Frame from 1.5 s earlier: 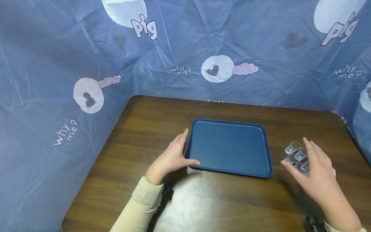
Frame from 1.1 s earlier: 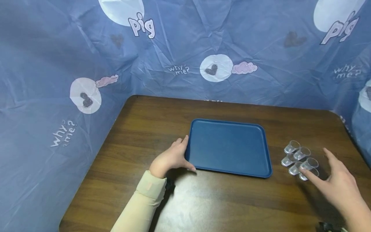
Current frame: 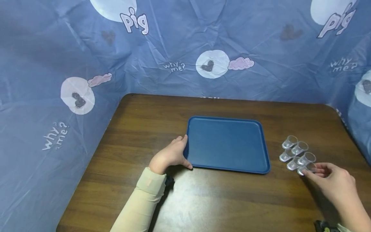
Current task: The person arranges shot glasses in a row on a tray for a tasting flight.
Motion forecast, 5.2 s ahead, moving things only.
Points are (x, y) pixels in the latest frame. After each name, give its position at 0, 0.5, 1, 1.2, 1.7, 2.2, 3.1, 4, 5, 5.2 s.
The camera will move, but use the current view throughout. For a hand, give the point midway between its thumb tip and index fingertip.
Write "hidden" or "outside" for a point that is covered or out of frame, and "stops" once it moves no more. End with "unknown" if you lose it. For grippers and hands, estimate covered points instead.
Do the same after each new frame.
clear shot glass: (306, 169) (306, 169) (310, 171) (311, 171) (303, 165) (272, 152) (222, 141) (197, 135) stops
right hand: (301, 167) (299, 167) (302, 169) (302, 169) (294, 163) (265, 151) (217, 141) (194, 135) (199, 135) (205, 133)

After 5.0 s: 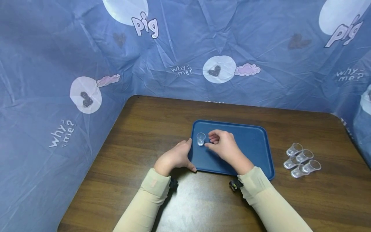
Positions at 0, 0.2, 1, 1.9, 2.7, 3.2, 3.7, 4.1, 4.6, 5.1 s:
clear shot glass: (312, 167) (312, 167) (312, 167) (312, 167) (312, 167) (312, 166) (312, 166) (312, 166) (312, 166) (323, 164)
right hand: (204, 138) (209, 137) (247, 136) (293, 147) (317, 163) (305, 166) (302, 166) (303, 165) (303, 165) (314, 162)

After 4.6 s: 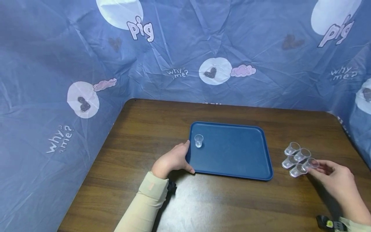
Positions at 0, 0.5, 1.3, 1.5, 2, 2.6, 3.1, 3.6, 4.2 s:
clear shot glass: (310, 165) (320, 163) (311, 151) (303, 146) (272, 143) (247, 142) (227, 142) (214, 142) (211, 142)
right hand: (302, 164) (312, 161) (303, 150) (294, 146) (266, 143) (241, 142) (223, 142) (210, 142) (207, 142)

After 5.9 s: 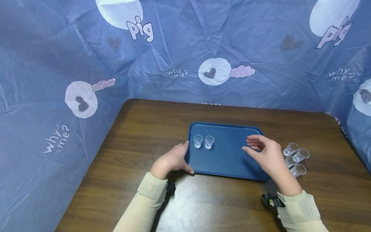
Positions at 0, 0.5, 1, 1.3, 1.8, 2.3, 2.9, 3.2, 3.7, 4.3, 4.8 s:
right hand: (240, 141) (262, 144) (285, 150) (294, 156) (298, 162) (293, 166) (290, 171) stops

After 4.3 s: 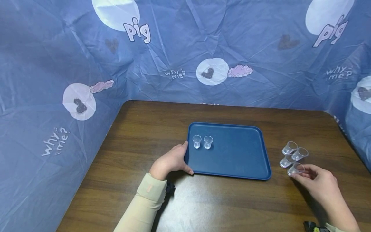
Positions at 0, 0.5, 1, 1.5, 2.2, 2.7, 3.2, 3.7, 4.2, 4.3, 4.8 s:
clear shot glass: (296, 169) (298, 170) (299, 168) (291, 162) (265, 152) (248, 148) (235, 145) (224, 144) (221, 143) stops
right hand: (287, 169) (289, 169) (290, 167) (281, 161) (258, 152) (242, 149) (230, 146) (220, 144) (217, 144) stops

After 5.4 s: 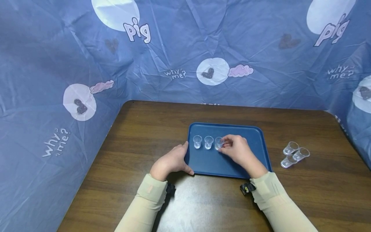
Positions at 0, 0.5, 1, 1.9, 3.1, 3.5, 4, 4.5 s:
right hand: (217, 144) (223, 143) (233, 142) (258, 144) (285, 153) (285, 156) (282, 160) (281, 162)

